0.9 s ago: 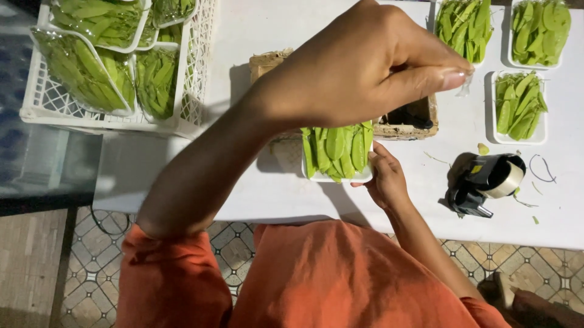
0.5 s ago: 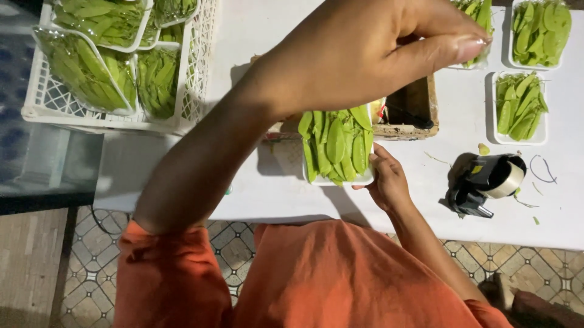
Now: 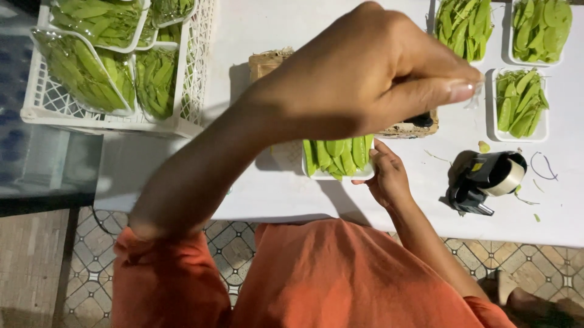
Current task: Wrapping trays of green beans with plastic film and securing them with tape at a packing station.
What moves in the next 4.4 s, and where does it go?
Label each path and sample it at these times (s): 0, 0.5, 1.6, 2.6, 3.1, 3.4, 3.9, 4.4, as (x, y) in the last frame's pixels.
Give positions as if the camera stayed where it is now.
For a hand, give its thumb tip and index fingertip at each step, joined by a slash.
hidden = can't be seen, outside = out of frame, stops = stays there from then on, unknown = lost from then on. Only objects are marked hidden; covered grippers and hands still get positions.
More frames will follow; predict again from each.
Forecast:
white foam tray of green pea pods: (339, 146) (338, 129) (337, 120) (340, 119) (339, 122) (339, 124) (341, 123) (339, 142)
clear plastic film sheet: (474, 97) (330, 167) (337, 127) (339, 117) (338, 119) (338, 121) (340, 119) (337, 135)
left hand: (468, 88)/(398, 97) (408, 245)/(419, 230) (358, 162)/(361, 157) (320, 219)/(321, 202) (288, 131)/(327, 127) (301, 104)/(327, 112) (334, 102)/(315, 105) (334, 143)/(326, 138)
right hand: (370, 154)/(359, 137) (371, 147)/(362, 131) (377, 137)/(366, 126) (380, 143)/(371, 131) (378, 142)/(368, 129) (378, 146)/(370, 134) (380, 147)/(371, 133) (376, 168)/(370, 145)

